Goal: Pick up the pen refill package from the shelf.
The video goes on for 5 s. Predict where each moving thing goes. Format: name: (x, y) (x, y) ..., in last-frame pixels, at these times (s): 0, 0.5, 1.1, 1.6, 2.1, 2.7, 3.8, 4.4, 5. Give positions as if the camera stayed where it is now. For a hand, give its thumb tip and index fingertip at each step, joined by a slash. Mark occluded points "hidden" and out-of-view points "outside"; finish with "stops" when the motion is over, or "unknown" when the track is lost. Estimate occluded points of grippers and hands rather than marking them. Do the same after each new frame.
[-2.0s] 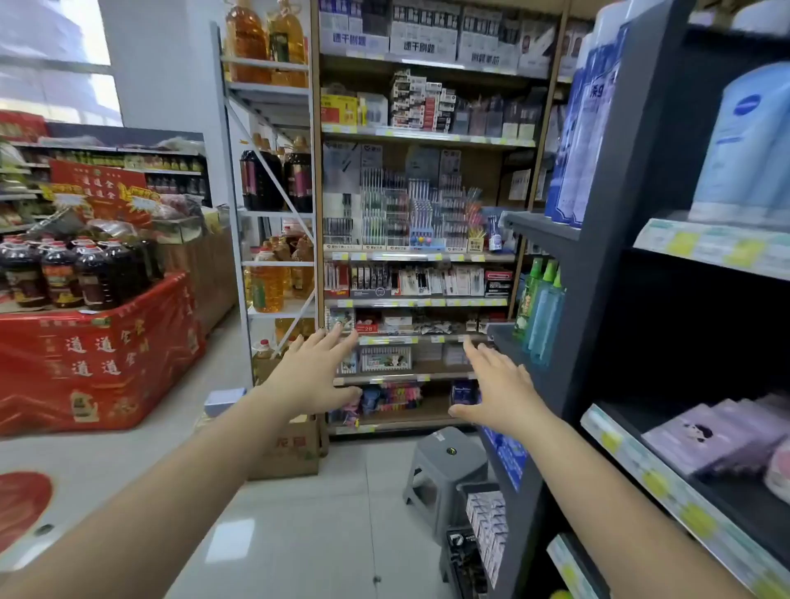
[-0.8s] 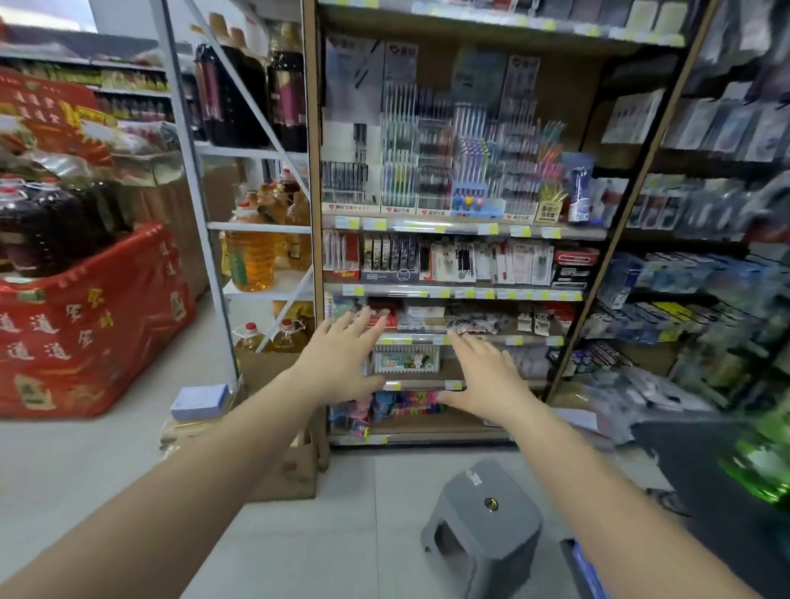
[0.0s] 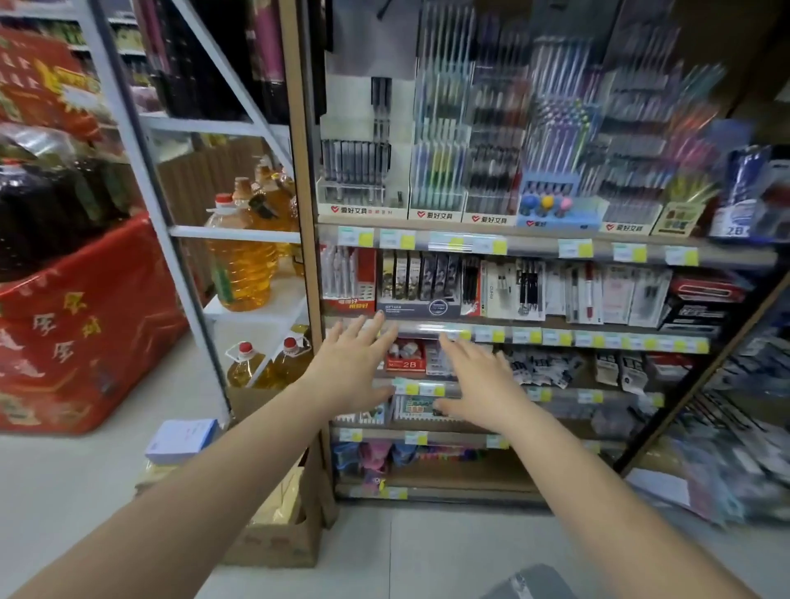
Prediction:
left hand: (399, 378)/(399, 311) (405, 311)/(413, 261) (408, 305)/(416, 261) (423, 302)/(432, 260) (464, 301)/(469, 260) (477, 295)/(481, 255) (494, 321)/(506, 284) (511, 331)/(520, 297) (516, 368)/(525, 328)
right hand: (429, 395)/(441, 323) (415, 335)/(431, 280) (415, 326)/(430, 279) (432, 323)/(446, 279) (471, 316)/(476, 273) (485, 310)/(483, 269) (505, 327)/(505, 286) (532, 338)/(519, 297) (545, 361)/(530, 331)

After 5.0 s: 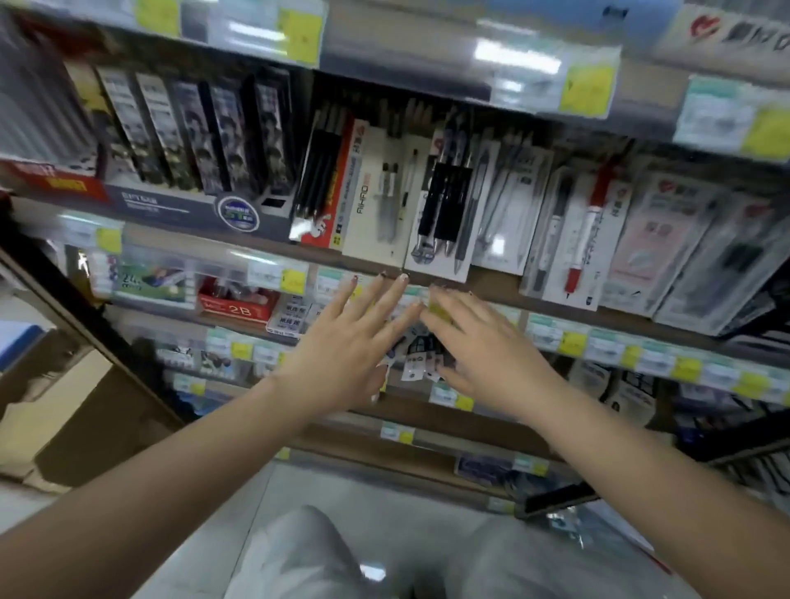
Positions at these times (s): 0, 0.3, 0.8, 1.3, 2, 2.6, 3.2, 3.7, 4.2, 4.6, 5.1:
bunch of pen refill packages: hidden hidden hidden hidden hidden hidden hidden (477, 323) (477, 326) (478, 323) (497, 336)
left hand: (378, 372)/(410, 297) (399, 381)/(428, 329) (418, 445)/(443, 395) (446, 419)/(464, 376) (488, 359)/(478, 319) (464, 334)/(471, 317) (471, 336)/(471, 322) (463, 343)/(466, 322) (465, 338)/(466, 319) (462, 334)/(462, 321) (471, 351)/(481, 334)
right hand: (440, 371)/(426, 304) (434, 384)/(428, 340) (454, 446)/(444, 400) (475, 440)/(469, 394) (514, 415)/(515, 369) (503, 412)/(505, 368) (495, 411)/(495, 367) (493, 407)/(494, 364) (494, 407)/(496, 363) (495, 410)/(499, 364) (509, 394)/(526, 348)

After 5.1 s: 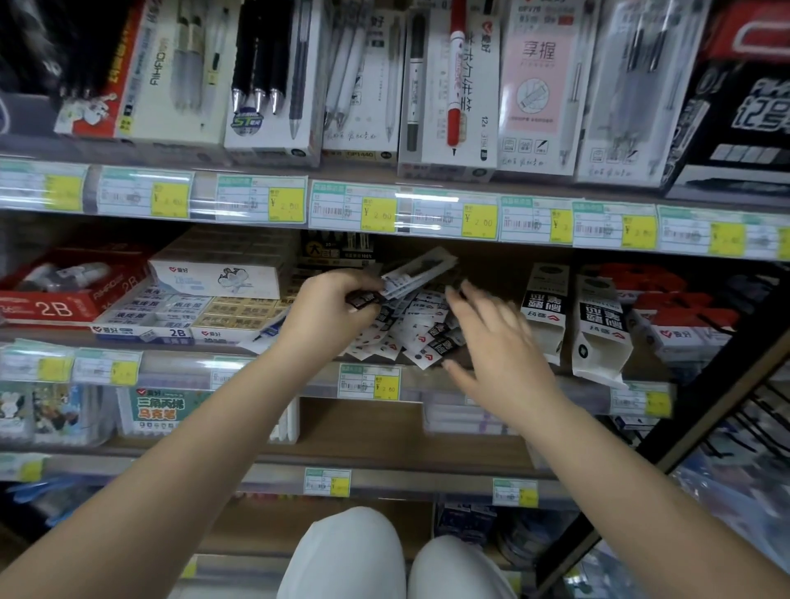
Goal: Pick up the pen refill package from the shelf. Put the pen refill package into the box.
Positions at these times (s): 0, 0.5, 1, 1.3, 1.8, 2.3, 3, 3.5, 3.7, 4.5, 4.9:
bunch of pen refill packages: (405, 277) (419, 325) (385, 327) (402, 356) (407, 374) (403, 372) (406, 371) (469, 344) (488, 343) stops
pen refill package: hidden hidden hidden hidden hidden hidden hidden hidden hidden (384, 291) (394, 319)
left hand: (375, 302)/(385, 280) (392, 338)/(413, 302) (423, 329)/(432, 331) (409, 343)/(426, 341) (392, 349)/(428, 349) (409, 354)/(418, 344) (395, 347)/(418, 343) (390, 316)/(395, 303) (385, 310)/(383, 288) (352, 325)/(365, 307) (333, 292)/(354, 277)
right hand: (439, 356)/(446, 284) (458, 326)/(458, 319) (423, 362)/(435, 352) (391, 405)/(399, 385) (391, 414)/(386, 383) (392, 413)/(391, 390) (395, 405)/(386, 379) (458, 373)/(451, 352) (480, 367)/(469, 347) (479, 373)/(471, 353) (485, 371)/(477, 348)

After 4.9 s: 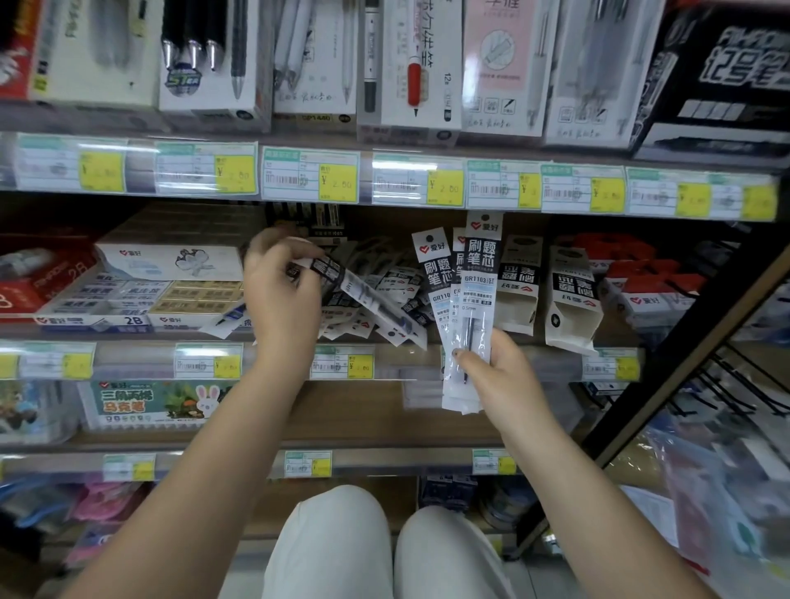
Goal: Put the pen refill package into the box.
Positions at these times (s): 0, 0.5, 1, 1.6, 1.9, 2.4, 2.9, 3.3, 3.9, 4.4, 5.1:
bunch of pen refill packages: (464, 315) (443, 320) (433, 334) (416, 341) (424, 345) (409, 345) (414, 343) stops
pen refill package: (364, 296) (375, 341) (384, 371) (379, 378) (351, 378) (382, 361) (380, 355) (379, 351) hidden hidden hidden
left hand: (298, 270)/(319, 253) (344, 280)/(341, 267) (368, 297)/(364, 286) (362, 297)/(363, 293) (347, 299)/(363, 293) (362, 292)/(370, 266) (400, 310)/(421, 317) (399, 311)/(410, 313) (404, 319)/(420, 318) (412, 320)/(424, 314) (406, 319)/(423, 315)
right hand: (458, 345)/(450, 323) (435, 360)/(421, 342) (422, 369)/(413, 359) (412, 381)/(393, 368) (424, 374)/(401, 360) (403, 378)/(386, 365) (403, 371)/(391, 355) (405, 372)/(393, 355) (402, 378)/(388, 362) (408, 375)/(393, 360) (407, 377)/(393, 358)

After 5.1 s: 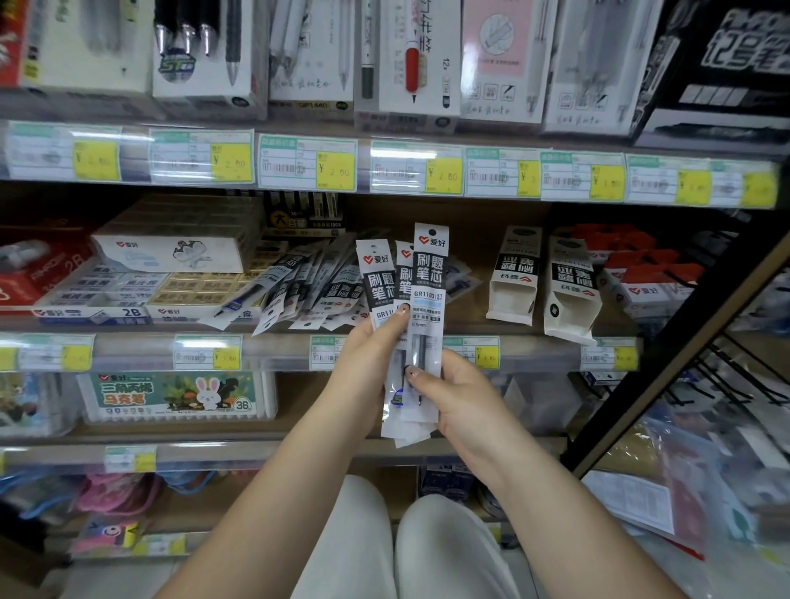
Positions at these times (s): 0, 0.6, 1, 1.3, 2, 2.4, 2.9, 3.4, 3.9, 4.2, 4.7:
bunch of pen refill packages: (417, 331) (421, 333) (459, 315) (463, 312) (464, 312) (469, 312) (459, 313) (419, 318) (438, 311) (441, 311) (428, 315)
pen refill package: hidden hidden hidden (328, 269) (346, 257) (359, 256) (368, 341) (374, 343) (388, 320) stops
left hand: (405, 310)/(422, 305) (405, 309)/(429, 320) (365, 287)/(360, 276) (343, 300)/(339, 299) (305, 256)/(313, 262) (312, 267)/(323, 260) (327, 276)/(317, 271) (354, 277)/(356, 265) (415, 296)/(427, 303) stops
right hand: (407, 367)/(393, 348) (407, 365)/(396, 342) (442, 346)/(430, 327) (449, 342)/(440, 318) (449, 342)/(440, 321) (452, 340)/(442, 318) (442, 346)/(432, 322) (410, 363)/(396, 332) (422, 350)/(412, 318) (419, 352)/(412, 322) (415, 357)/(402, 334)

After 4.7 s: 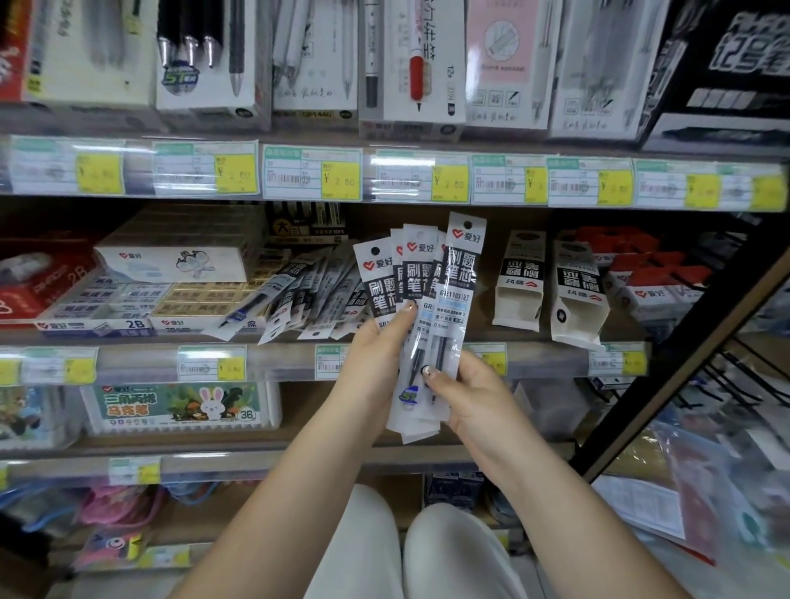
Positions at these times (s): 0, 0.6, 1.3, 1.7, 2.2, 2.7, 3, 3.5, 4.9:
bunch of pen refill packages: (434, 324) (429, 326) (430, 324) (432, 324) (430, 323) (431, 325) (418, 325) (418, 325) (429, 332)
pen refill package: (393, 331) (387, 330) (390, 330) (393, 332) (392, 332) (395, 332) (377, 335) (371, 334) (399, 332)
left hand: (415, 305)/(435, 307) (406, 296)/(433, 298) (409, 295)/(436, 299) (395, 296)/(428, 299) (398, 300)/(425, 299) (405, 308)/(437, 309) (398, 308)/(421, 309) (412, 317)/(422, 307) (426, 318)/(448, 328)

